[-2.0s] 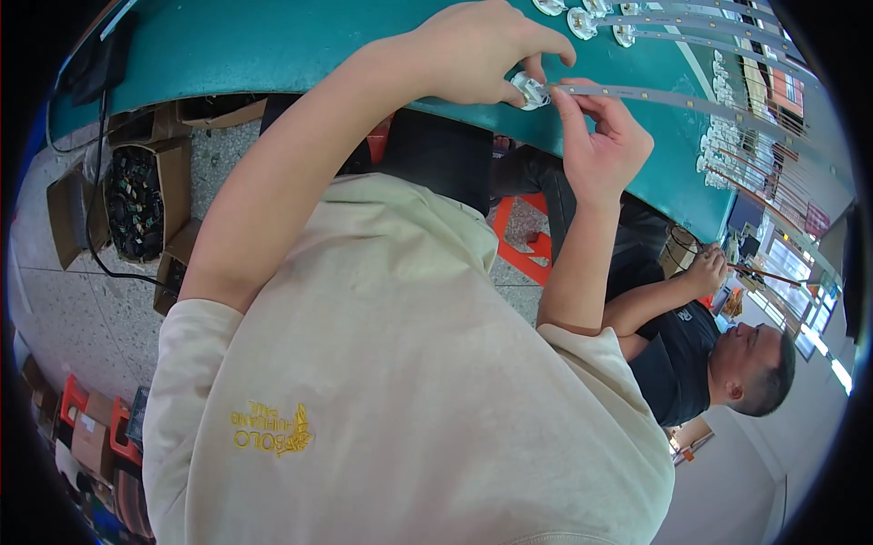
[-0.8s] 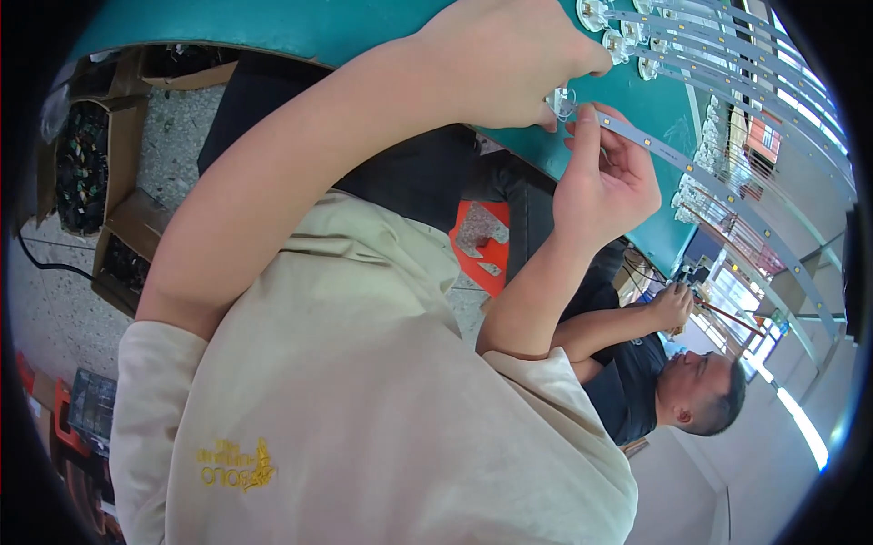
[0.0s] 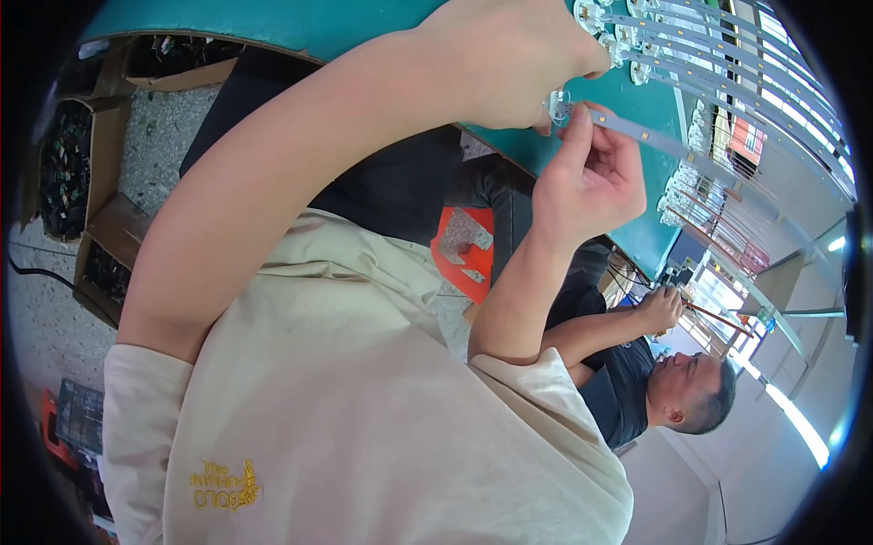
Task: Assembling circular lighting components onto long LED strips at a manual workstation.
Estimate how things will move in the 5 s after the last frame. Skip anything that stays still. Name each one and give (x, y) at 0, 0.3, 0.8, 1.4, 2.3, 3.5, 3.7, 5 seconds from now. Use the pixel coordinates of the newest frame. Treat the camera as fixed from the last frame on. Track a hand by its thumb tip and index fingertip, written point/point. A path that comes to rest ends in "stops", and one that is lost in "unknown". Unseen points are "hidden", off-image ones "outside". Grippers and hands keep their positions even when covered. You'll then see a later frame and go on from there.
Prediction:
white LED strip with round base: (723, 177) (729, 187) (727, 155) (729, 140) (696, 247) (697, 249) (696, 251) (732, 213)
right hand: (580, 106)/(587, 105) (577, 107)/(588, 108) (584, 107)/(590, 102) (589, 104)/(593, 103) (580, 122)/(577, 125) (587, 126)/(588, 121) (586, 125)/(586, 122) (578, 113)/(580, 107)

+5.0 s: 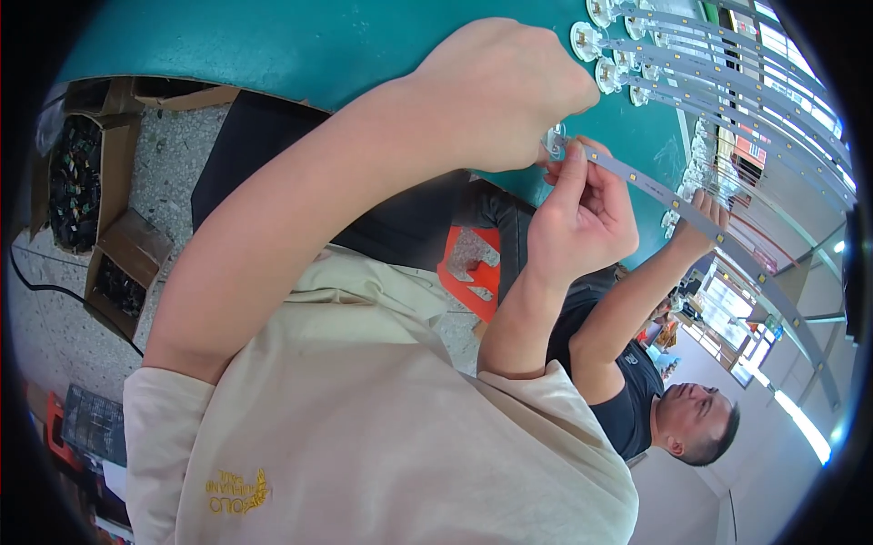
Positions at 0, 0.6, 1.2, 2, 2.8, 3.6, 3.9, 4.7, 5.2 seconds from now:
white LED strip with round base: (723, 243) (713, 210) (681, 223) (691, 161) (712, 153) (732, 170) stops
left hand: (531, 131)/(550, 109) (524, 142)/(552, 109) (524, 156)/(591, 102) (532, 163)/(590, 101) (529, 158)/(579, 98) (530, 153)/(578, 97) (528, 142)/(566, 98) (537, 130)/(569, 92) (536, 139)/(559, 97)
right hand: (575, 142)/(578, 136) (571, 139)/(570, 133) (590, 147)/(593, 140) (639, 119)/(641, 123) (608, 107)/(628, 117) (619, 149)/(634, 155) (598, 75)/(618, 85) outside unknown

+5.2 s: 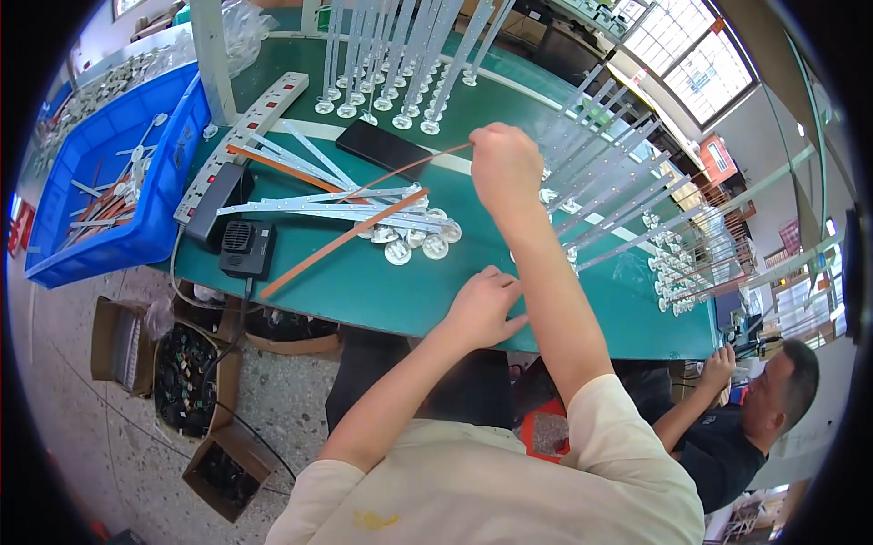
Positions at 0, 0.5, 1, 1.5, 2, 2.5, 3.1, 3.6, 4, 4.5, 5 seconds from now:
white LED strip with round base: (402, 169) (432, 89) (563, 195) (596, 265) (579, 297) (579, 293) (583, 302) (581, 295) (579, 288) stops
left hand: (523, 319)/(523, 292) (524, 318)/(524, 287) (480, 305)/(466, 276) (477, 339)/(479, 304) (466, 328)/(469, 304) (468, 328)/(470, 315) (465, 328)/(471, 304) (465, 318)/(469, 316) (462, 325)/(474, 310) (466, 326)/(471, 317) (470, 312)/(472, 306)
right hand: (481, 146)/(474, 144) (516, 88)/(514, 84) (494, 247)/(499, 235) (497, 308)/(499, 298) (493, 315)/(496, 307) (501, 300)/(504, 293) (499, 315)/(502, 309) (497, 311)/(500, 305) stops

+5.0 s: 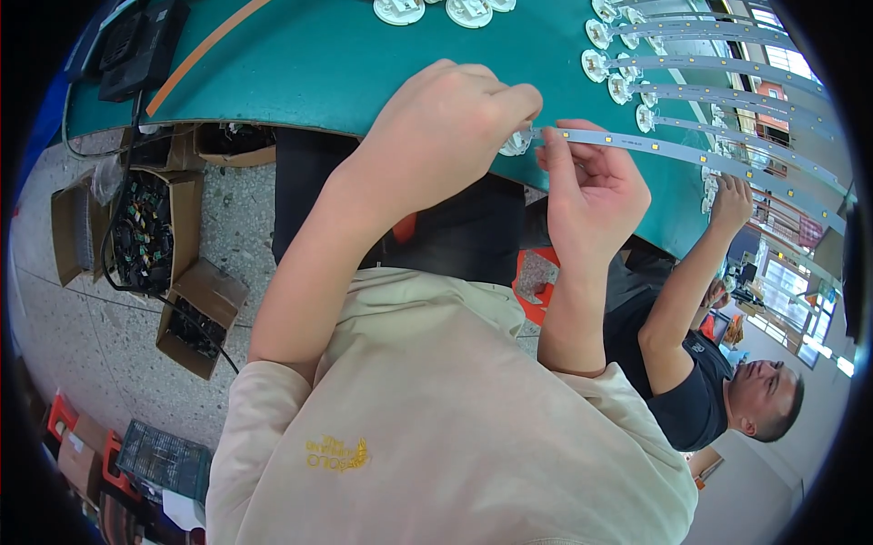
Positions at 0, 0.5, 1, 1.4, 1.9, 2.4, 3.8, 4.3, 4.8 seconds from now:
white LED strip with round base: (703, 158) (699, 154) (683, 144) (668, 161) (661, 136) (663, 137) (776, 243) (726, 132) (732, 140)
left hand: (510, 122)/(515, 113) (509, 143)/(537, 98) (505, 142)/(535, 100) (518, 129)/(524, 105) (513, 113)/(513, 96) (506, 118)/(496, 123) (494, 138)/(518, 72) (488, 130)/(509, 75) (481, 128)/(498, 81)
right hand: (548, 131)/(557, 122) (542, 130)/(552, 120) (544, 130)/(552, 121) (539, 132)/(548, 126) (539, 130)/(547, 123) (542, 129)/(550, 121) (665, 159)/(666, 156) (652, 118)/(657, 116) (635, 115)/(650, 108)

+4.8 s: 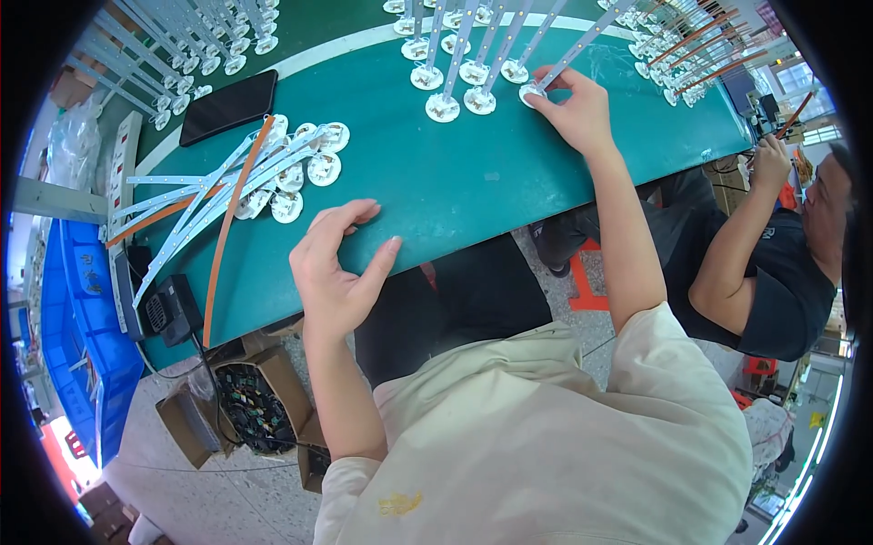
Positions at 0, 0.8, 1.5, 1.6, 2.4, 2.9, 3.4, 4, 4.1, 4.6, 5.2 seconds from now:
white LED strip with round base: (597, 30) (603, 32) (603, 32) (603, 32) (603, 32) (607, 33) (611, 59) (614, 60) (613, 59) (605, 52) (606, 46)
orange-backed LED strip with round base: (231, 211) (231, 211) (232, 229) (224, 228) stops
left hand: (391, 241)/(371, 206) (398, 249)/(379, 217) (407, 250)/(393, 219) (406, 251)/(391, 221) (506, 224)/(499, 188) (577, 160)/(551, 110) (571, 163)/(547, 122) (568, 160)/(544, 120) stops
right hand: (526, 93)/(533, 73) (502, 157)/(515, 153) (262, 190)/(259, 187) (254, 184)/(252, 181) (582, 106)/(584, 101) (549, 85)/(551, 74) (549, 114)/(548, 100) (562, 93)/(566, 83) (557, 95)/(562, 88) (553, 95)/(558, 91) (549, 96)/(550, 90)

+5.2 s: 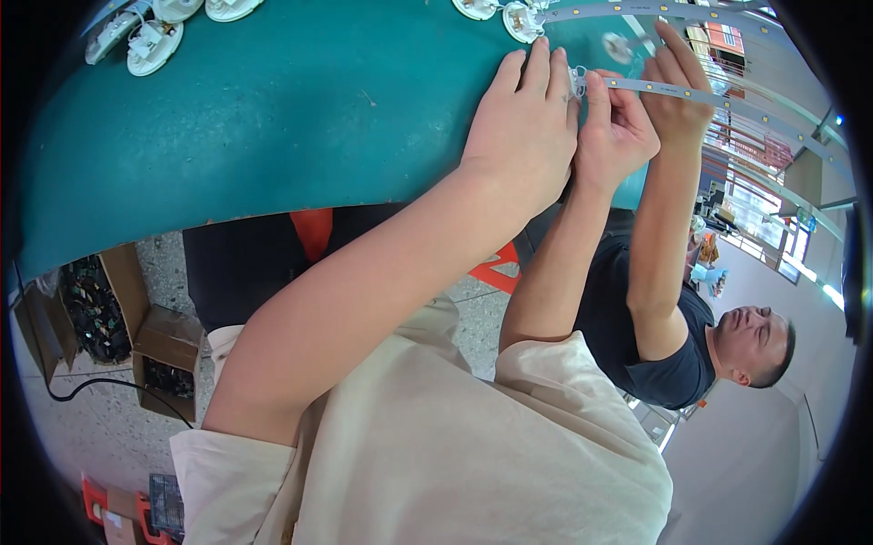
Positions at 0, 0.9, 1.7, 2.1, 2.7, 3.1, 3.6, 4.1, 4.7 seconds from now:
white LED strip with round base: (709, 99) (737, 82) hidden hidden hidden hidden hidden hidden hidden
white LED strip with round base: hidden hidden hidden hidden hidden hidden (697, 50) (650, 267) (651, 250)
left hand: (559, 139)/(565, 86) (353, 110)/(305, 139) (309, 85)/(254, 107) (310, 79)/(261, 99) (311, 79)/(260, 104) (345, 112)/outside (434, 194)/(478, 129) (454, 166)/(466, 108) (450, 160)/(471, 149)
right hand: (591, 74)/(595, 69) (602, 41)/(606, 39) (500, 18)/(516, 15) unknown

